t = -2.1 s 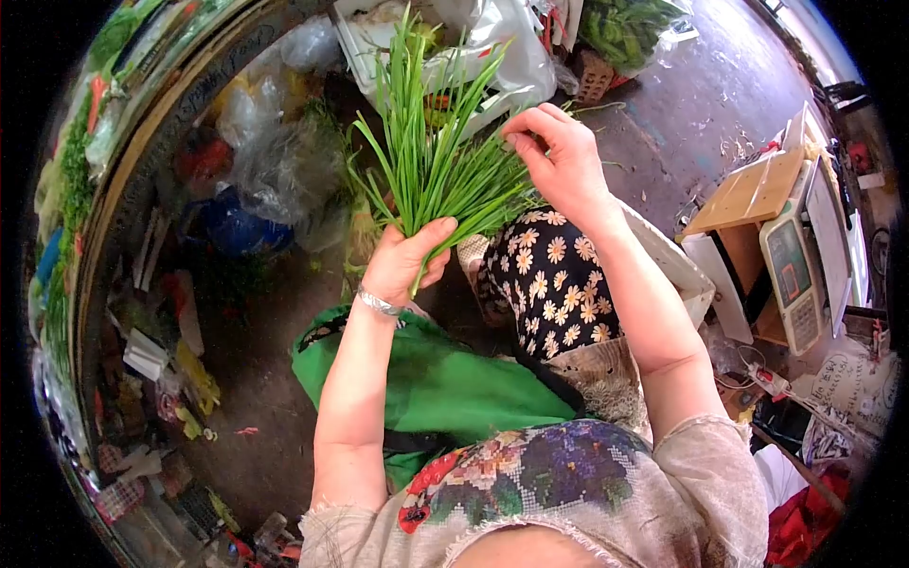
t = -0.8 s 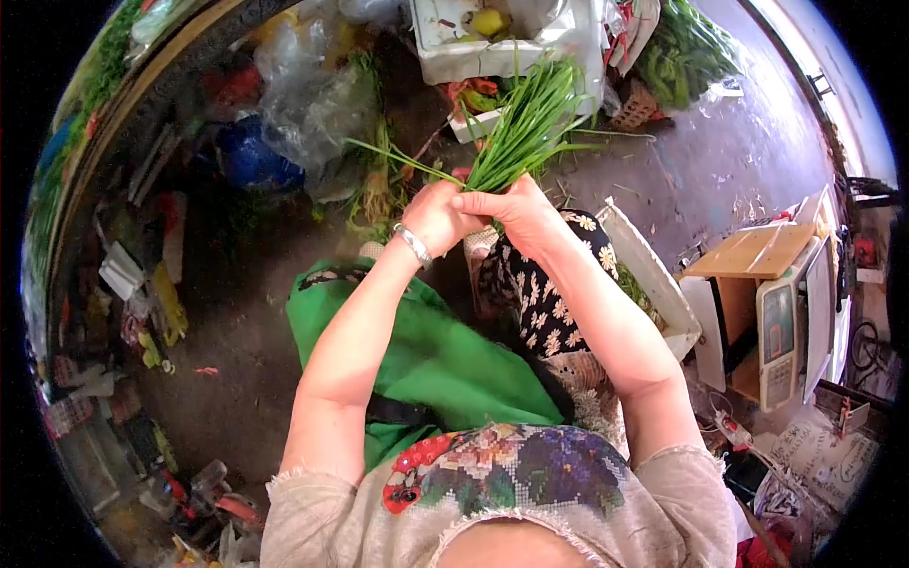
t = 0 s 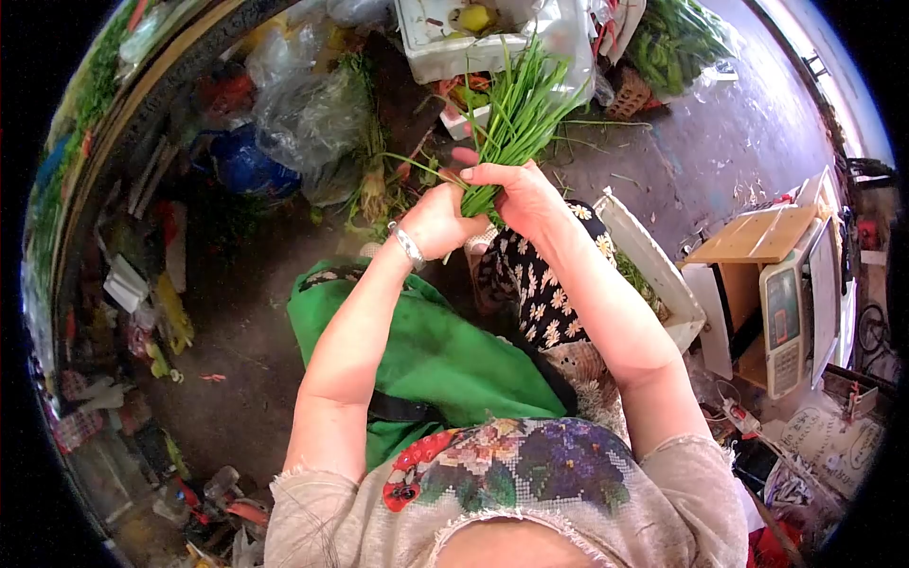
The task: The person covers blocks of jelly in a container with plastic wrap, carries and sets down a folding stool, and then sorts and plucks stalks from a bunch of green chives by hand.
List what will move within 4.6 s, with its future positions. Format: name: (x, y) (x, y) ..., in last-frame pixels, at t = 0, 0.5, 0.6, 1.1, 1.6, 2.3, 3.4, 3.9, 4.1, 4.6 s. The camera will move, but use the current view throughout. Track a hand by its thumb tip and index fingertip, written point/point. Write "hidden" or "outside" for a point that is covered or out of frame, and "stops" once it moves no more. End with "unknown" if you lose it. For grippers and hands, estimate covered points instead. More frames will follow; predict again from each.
bunch of green chives: (511, 135) (519, 131) (526, 130) (546, 151) (541, 138) (488, 122) (461, 128) (442, 127) (455, 127) (452, 131)
left hand: (493, 219)/(478, 207) (487, 228)/(486, 224) (488, 223)/(482, 218) (476, 223)/(478, 167) (527, 236)/(522, 201) (478, 183)/(479, 188) (462, 174)/(475, 171) (460, 179)/(465, 172) (464, 181)/(472, 173) (464, 184)/(474, 170)
right hand: (471, 173)/(471, 131) (471, 167)/(473, 134) (486, 146)/(490, 128) (559, 107)/(534, 123) (535, 117)/(505, 128) (494, 141)/(487, 129) (494, 172)/(484, 138) (495, 156)/(490, 151) stops

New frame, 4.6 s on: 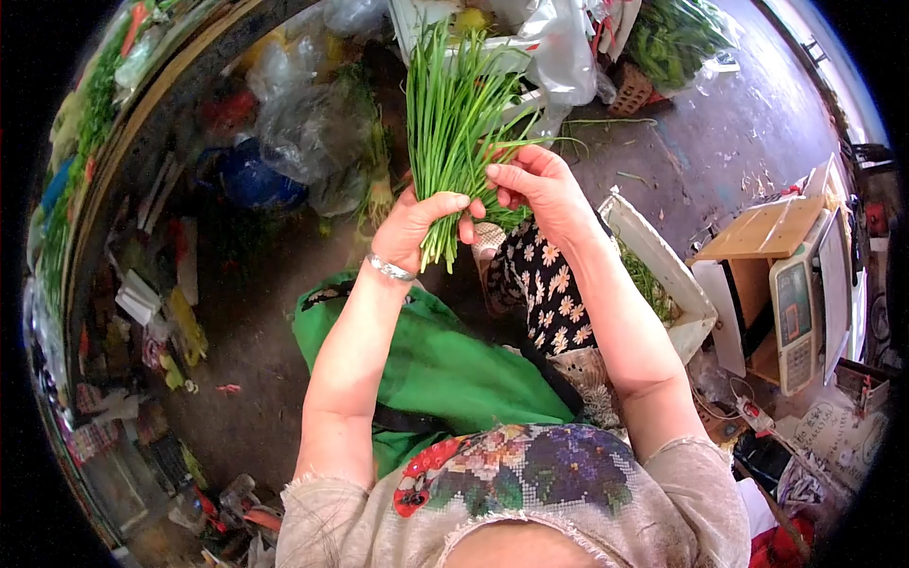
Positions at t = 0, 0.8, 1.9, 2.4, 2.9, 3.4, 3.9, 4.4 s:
bunch of green chives: (449, 142) (429, 139) (450, 137) (457, 143) (466, 139) (476, 132) (460, 133) (482, 129)
left hand: (463, 194)/(473, 179) (460, 185)/(462, 169) (470, 198)/(480, 180) (480, 196)/(486, 187) (488, 210)/(486, 198) (498, 216)/(486, 197) (482, 206)/(472, 187) (484, 208)/(478, 204)
right hand: (494, 165)/(493, 165) (478, 192)/(485, 179) (491, 162)/(490, 171) (498, 180)/(503, 188) (518, 166)/(510, 138) (522, 163)/(518, 148) (511, 184)/(515, 172) (605, 127)/(607, 102)

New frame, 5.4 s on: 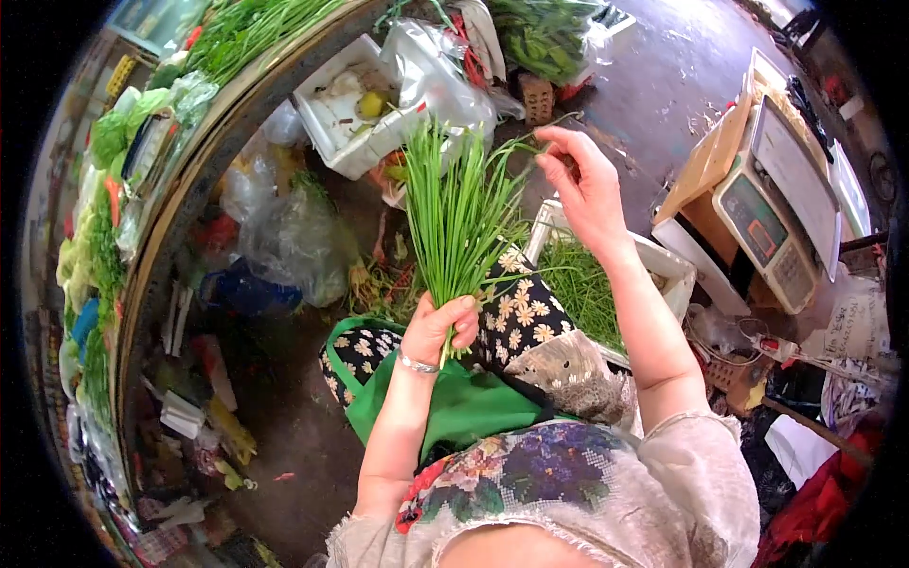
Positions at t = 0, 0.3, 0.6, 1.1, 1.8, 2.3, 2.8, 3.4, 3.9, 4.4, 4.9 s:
bunch of green chives: (454, 231) (478, 236) (484, 237) (491, 243) (459, 177) (459, 184) (462, 192) (459, 190) (468, 195) (457, 189) (455, 190)
left hand: (470, 297)/(475, 288) (493, 307)/(494, 295) (498, 309)/(496, 306) (499, 319)/(495, 316) (451, 244)/(444, 239) (452, 244)/(443, 233) (451, 244)/(439, 229) (440, 246)/(428, 232) (452, 244)/(441, 230) (441, 245)/(430, 234) (439, 241)/(426, 228)
right hand: (548, 161)/(543, 143) (536, 174)/(531, 160) (542, 183)/(544, 178) (544, 154)/(533, 140) (537, 124)/(537, 108) (477, 139)/(492, 117) (483, 142)/(490, 137) (480, 136)/(485, 126) (495, 128)/(503, 131) (472, 195)/(472, 181) (470, 190)/(469, 185)

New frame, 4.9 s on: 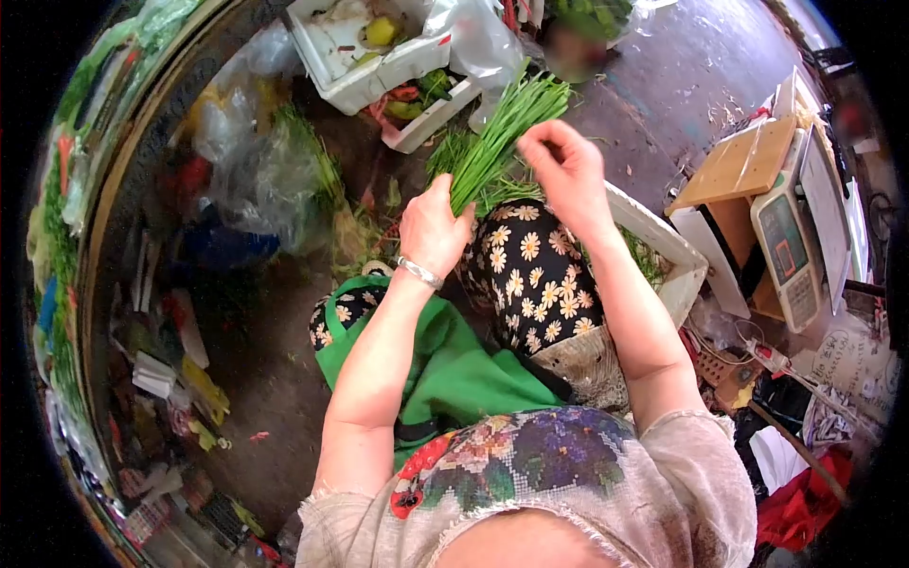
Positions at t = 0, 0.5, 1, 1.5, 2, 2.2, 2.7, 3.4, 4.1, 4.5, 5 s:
bunch of green chives: (496, 145) (496, 152) (484, 143) (480, 139) (470, 137) (471, 134) (473, 137) (484, 131) (460, 137) (473, 136) (476, 136)
left hand: (469, 204)/(453, 186) (462, 207)/(448, 192) (453, 201)/(436, 182) (446, 203)/(431, 173) (453, 197)/(434, 182) (457, 199)/(434, 179) (452, 197)/(438, 178) (439, 202)/(433, 174) (462, 199)/(450, 192) (471, 205)/(462, 202) (473, 211)/(465, 205)
right hand: (525, 150)/(523, 144) (495, 158)/(498, 147) (587, 99)/(584, 84) (486, 154)/(493, 145) (501, 164)/(498, 161) (497, 165)/(497, 167) (476, 173)/(477, 175) (470, 204)/(471, 201) (580, 94)/(579, 75) (589, 96)/(586, 76) (583, 94)/(582, 64)

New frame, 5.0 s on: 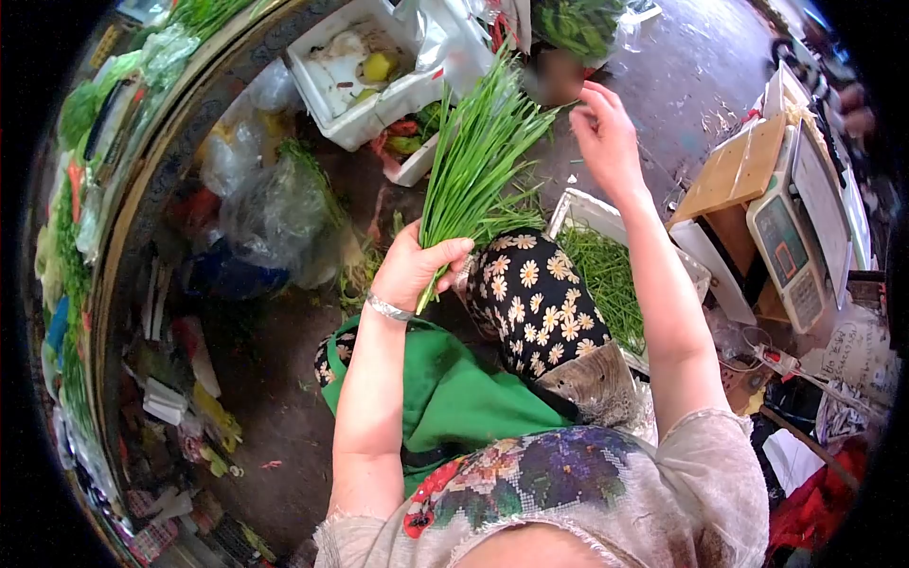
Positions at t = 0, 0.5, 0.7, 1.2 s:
bunch of green chives: (469, 170) (473, 170) (481, 170) (561, 216)
left hand: (469, 243)/(462, 238) (474, 244)/(467, 238) (479, 241)/(473, 240) (563, 284)/(553, 276)
right hand: (569, 121)/(566, 91) (524, 160)/(522, 151) (539, 161)/(538, 156) (642, 236)/(640, 220)

